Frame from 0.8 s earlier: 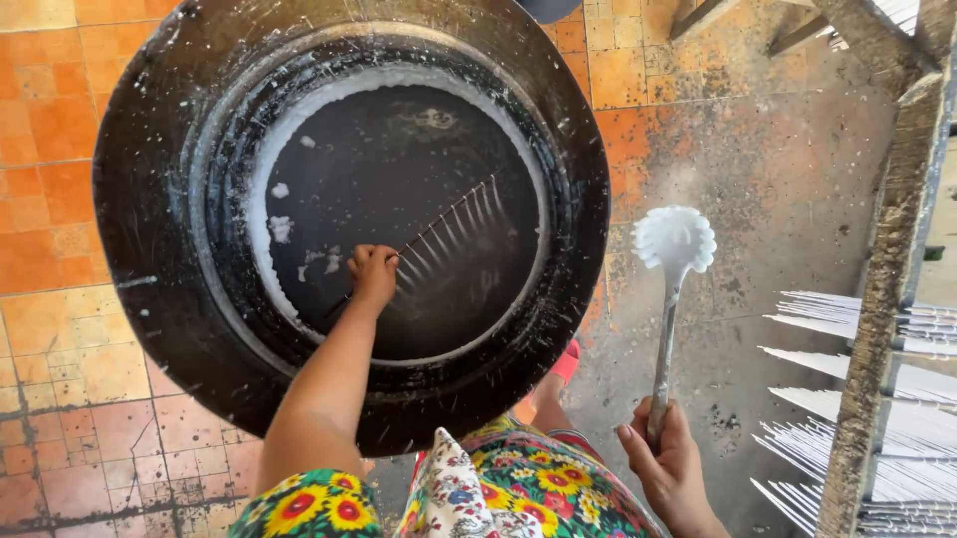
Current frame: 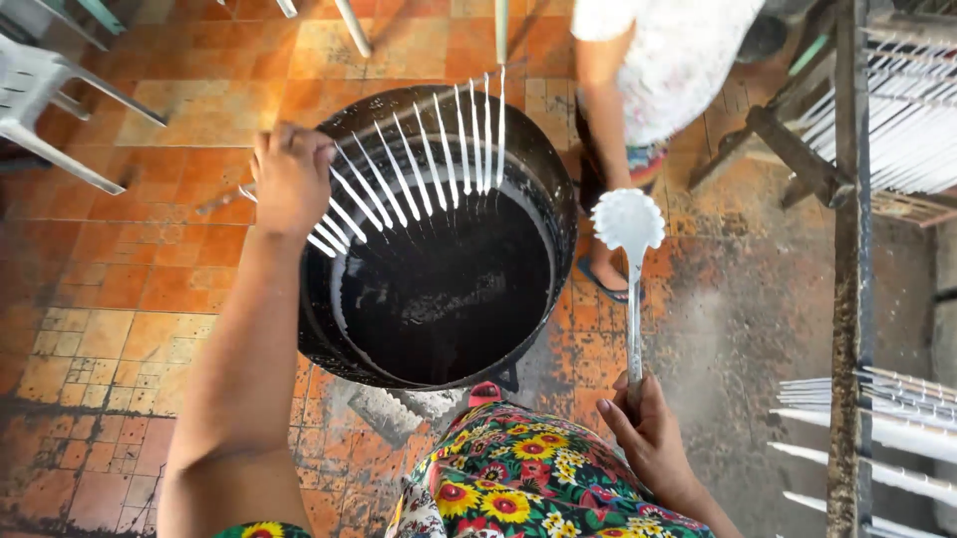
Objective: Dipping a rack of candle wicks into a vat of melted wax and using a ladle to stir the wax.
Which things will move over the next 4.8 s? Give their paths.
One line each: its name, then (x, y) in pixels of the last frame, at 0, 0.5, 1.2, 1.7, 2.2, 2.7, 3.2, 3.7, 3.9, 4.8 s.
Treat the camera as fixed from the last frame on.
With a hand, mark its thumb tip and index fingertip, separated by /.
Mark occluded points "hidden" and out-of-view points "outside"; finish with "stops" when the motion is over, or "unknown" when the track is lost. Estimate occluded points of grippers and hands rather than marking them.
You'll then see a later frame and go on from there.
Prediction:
rod rack of white candle wicks: (386, 157) (330, 111) (336, 104) (354, 140) (352, 133) (343, 133) (344, 131) (374, 167) (411, 199) (465, 267)
wax-coated metal ladle: (634, 284) (618, 283) (586, 279) (519, 251) (513, 251) (441, 212) (494, 276) (532, 306) (539, 310) (534, 361)
left hand: (327, 149)/(330, 151) (239, 38)/(241, 51) (240, 53)/(238, 66) (281, 120)/(278, 124) (294, 126)/(296, 130) (289, 121)/(285, 123) (283, 115)/(282, 115) (317, 156)/(319, 157) (356, 204)/(361, 206) (433, 274)/(436, 278)
right hand: (605, 401)/(619, 402) (603, 395)/(610, 392) (604, 376)/(595, 357) (572, 252)/(547, 257) (545, 258)/(544, 272) (485, 228)/(469, 226) (547, 323)/(543, 300) (586, 370)/(576, 346) (595, 376)/(584, 351) (579, 450)/(572, 417)

